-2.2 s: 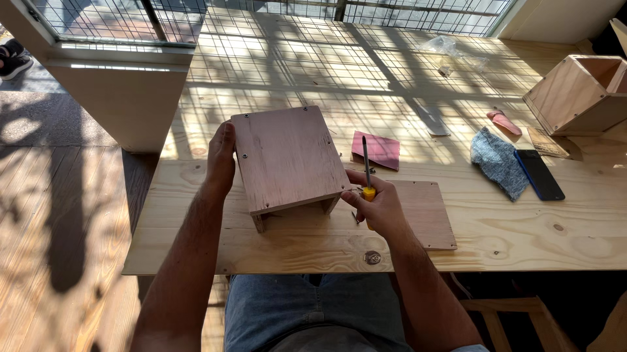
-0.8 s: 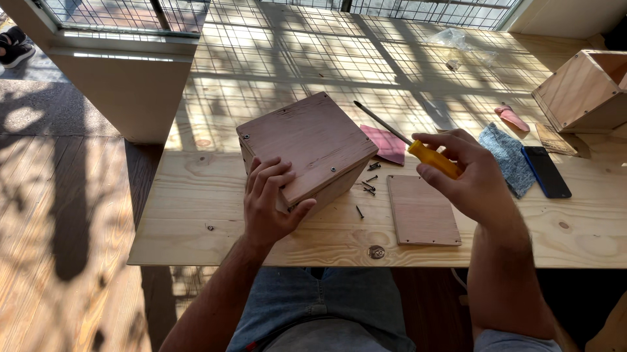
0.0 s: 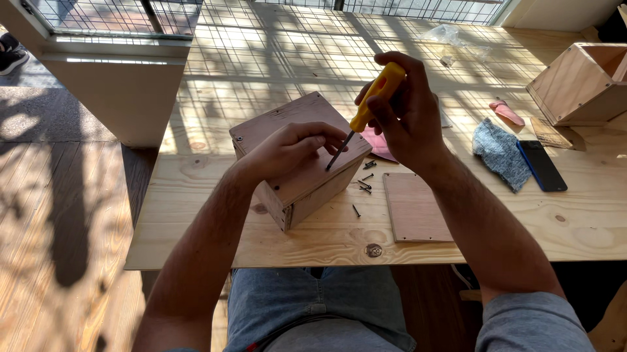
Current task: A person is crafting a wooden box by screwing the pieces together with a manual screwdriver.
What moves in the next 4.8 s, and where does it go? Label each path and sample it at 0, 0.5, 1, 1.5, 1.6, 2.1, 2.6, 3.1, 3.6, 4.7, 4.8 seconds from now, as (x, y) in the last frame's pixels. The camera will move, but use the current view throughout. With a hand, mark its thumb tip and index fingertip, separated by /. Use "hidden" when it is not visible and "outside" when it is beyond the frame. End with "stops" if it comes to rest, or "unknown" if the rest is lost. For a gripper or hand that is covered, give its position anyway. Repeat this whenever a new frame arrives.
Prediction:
yellow-handled screwdriver: (361, 120) (350, 119) (345, 118) (338, 119) (341, 120) (345, 119) (344, 117) (347, 119) (352, 124) (348, 119) (350, 114)
left hand: (323, 139)/(348, 137) (341, 141)/(359, 136) (341, 132)/(353, 125) (346, 132)/(354, 122) (352, 136)/(353, 125) (353, 129)/(353, 121) (352, 130)/(349, 115) (359, 130)/(356, 117) (356, 137)/(357, 127) (354, 126)/(364, 123) (356, 119)/(363, 120)
right hand: (367, 96)/(380, 61) (354, 103)/(353, 41) (335, 81)/(363, 94) (334, 94)/(355, 84) (324, 102)/(353, 82) (331, 94)/(350, 77) (328, 102)/(362, 71) (333, 106)/(344, 67) (333, 114)/(365, 65) (349, 99)/(348, 54) (359, 94)/(355, 45)

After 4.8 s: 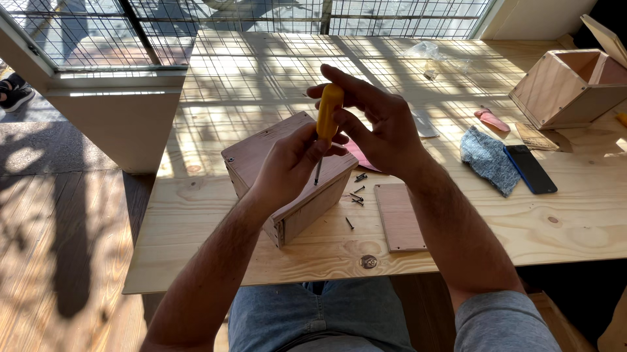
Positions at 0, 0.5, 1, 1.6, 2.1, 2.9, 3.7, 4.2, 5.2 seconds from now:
yellow-handled screwdriver: (325, 131) (331, 133) (328, 133) (327, 130) (326, 133) (322, 139) (264, 120) (267, 124) (266, 125)
left hand: (333, 135)/(340, 136) (331, 144)/(338, 129) (337, 146)/(323, 141) (330, 142)/(341, 129) (325, 145)/(337, 139) (335, 155)/(327, 129) (284, 125)/(264, 112) (280, 123)/(265, 115) (277, 123)/(265, 114)
right hand: (330, 113)/(322, 71) (334, 115)/(325, 70) (319, 131)/(314, 81) (320, 120)/(329, 63) (329, 121)/(329, 64) (347, 162)/(331, 158) (311, 190)/(310, 175) (309, 186)/(306, 173) (307, 193)/(308, 171)

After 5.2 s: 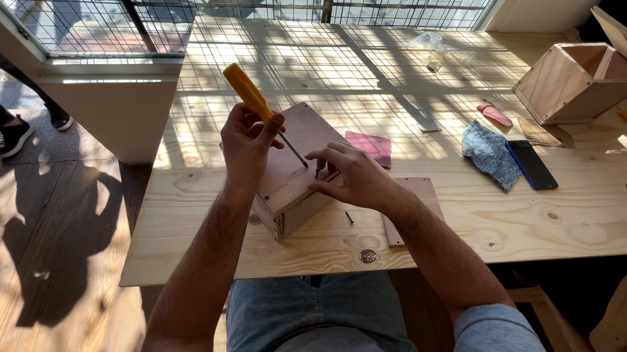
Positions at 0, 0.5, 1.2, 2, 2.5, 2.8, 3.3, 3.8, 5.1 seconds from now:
yellow-handled screwdriver: (267, 117) (267, 117) (352, 125) (351, 218) (369, 171) (399, 138) (362, 127) (341, 128) (345, 131)
small dark screw: (266, 198) (266, 198) (274, 200) (281, 202) (332, 175) stops
small dark screw: (229, 153) (229, 153) (229, 153) (254, 176) (265, 186) hidden hidden hidden hidden
left hand: (279, 116)/(267, 105) (279, 115)/(268, 104) (352, 153)/(344, 118) (224, 165)/(222, 151) (276, 194)/(244, 170) (299, 191)/(291, 171) (313, 186)/(309, 173) (338, 142)/(355, 132) (346, 138)/(358, 129)
right hand: (309, 188)/(310, 165) (364, 138)/(363, 125) (364, 114)/(350, 102) (334, 199)/(329, 177) (352, 142)/(349, 141) (416, 107)/(400, 109) (362, 103)/(360, 104) (336, 122)/(327, 109) (340, 104)/(356, 48)

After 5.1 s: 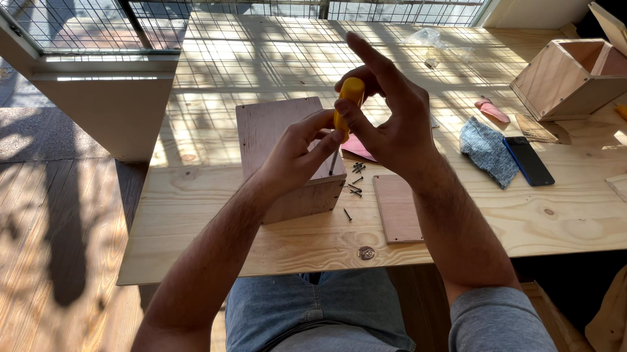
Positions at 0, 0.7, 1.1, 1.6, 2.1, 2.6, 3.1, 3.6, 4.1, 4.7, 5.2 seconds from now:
yellow-handled screwdriver: (342, 126) (348, 129) (350, 129) (347, 129) (350, 130) (340, 127) (357, 112) (340, 125) (305, 133) (296, 139) (298, 142)
small dark screw: (330, 173) (331, 173) (331, 174) (331, 173) (331, 173) (330, 173) (330, 173) (341, 166) hidden hidden hidden
small dark screw: hidden hidden hidden hidden hidden hidden hidden (277, 184) (292, 186) (286, 189) (285, 187)
left hand: (343, 133)/(355, 124) (354, 145)/(350, 123) (350, 148)/(347, 111) (356, 147)/(348, 127) (357, 147)/(349, 128) (350, 141)/(350, 133) (288, 129)/(290, 123) (294, 198)/(268, 160) (308, 198)/(280, 162) (292, 156)/(305, 137) (308, 153)/(293, 139)
right hand: (337, 98)/(353, 41) (329, 112)/(340, 81) (351, 108)/(350, 57) (339, 112)/(343, 73) (333, 114)/(349, 68) (343, 109)/(344, 70) (369, 87)/(387, 44) (355, 97)/(365, 59) (308, 112)/(314, 70) (292, 129)/(285, 94) (279, 138)/(285, 107)

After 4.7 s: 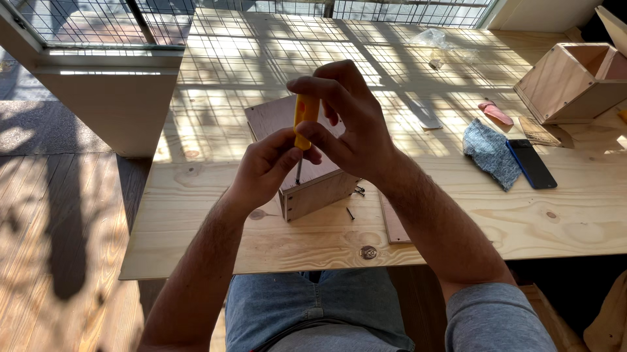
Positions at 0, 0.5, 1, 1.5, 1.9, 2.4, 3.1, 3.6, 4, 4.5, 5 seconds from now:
left hand: (298, 152)/(312, 134) (314, 150)/(300, 135) (320, 150)/(313, 124) (324, 158)/(313, 132) (321, 156)/(298, 154) (318, 150)/(301, 141) (308, 150)/(310, 138) (309, 147)/(313, 135) (306, 145)/(307, 132) (314, 154)/(296, 147) (297, 144)/(316, 127)
right hand: (301, 125)/(294, 89) (288, 133)/(295, 102) (295, 125)/(297, 82) (297, 127)/(303, 73) (290, 144)/(290, 96) (295, 125)/(296, 79) (309, 125)/(295, 79) (286, 132)/(296, 76) (302, 128)/(290, 82) (286, 138)/(288, 91) (309, 112)/(291, 78)

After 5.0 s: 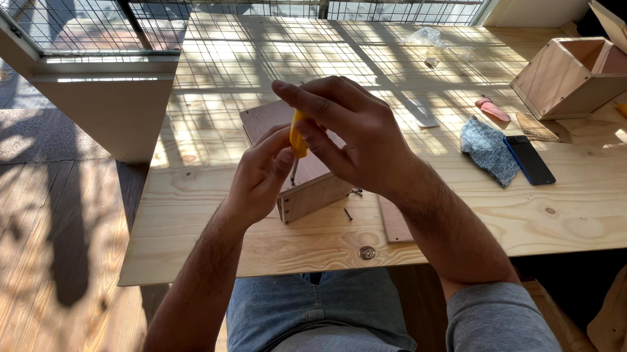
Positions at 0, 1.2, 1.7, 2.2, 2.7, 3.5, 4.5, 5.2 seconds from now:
yellow-handled screwdriver: (299, 141) (300, 147) (308, 153) (372, 136) (405, 178) (398, 220) (412, 204) (399, 209)
left hand: (291, 150)/(310, 131) (287, 157)/(317, 140) (312, 167)/(307, 147) (300, 166)/(304, 148) (298, 182)/(292, 177) (298, 180)/(291, 177) (317, 198)/(299, 164) (286, 188)/(277, 154)
right hand: (302, 118)/(282, 85) (297, 139)/(275, 102) (305, 148)/(279, 111) (375, 113)/(409, 64) (412, 148)/(435, 111) (414, 186)/(421, 169) (372, 188)/(373, 186) (360, 192)/(363, 190)

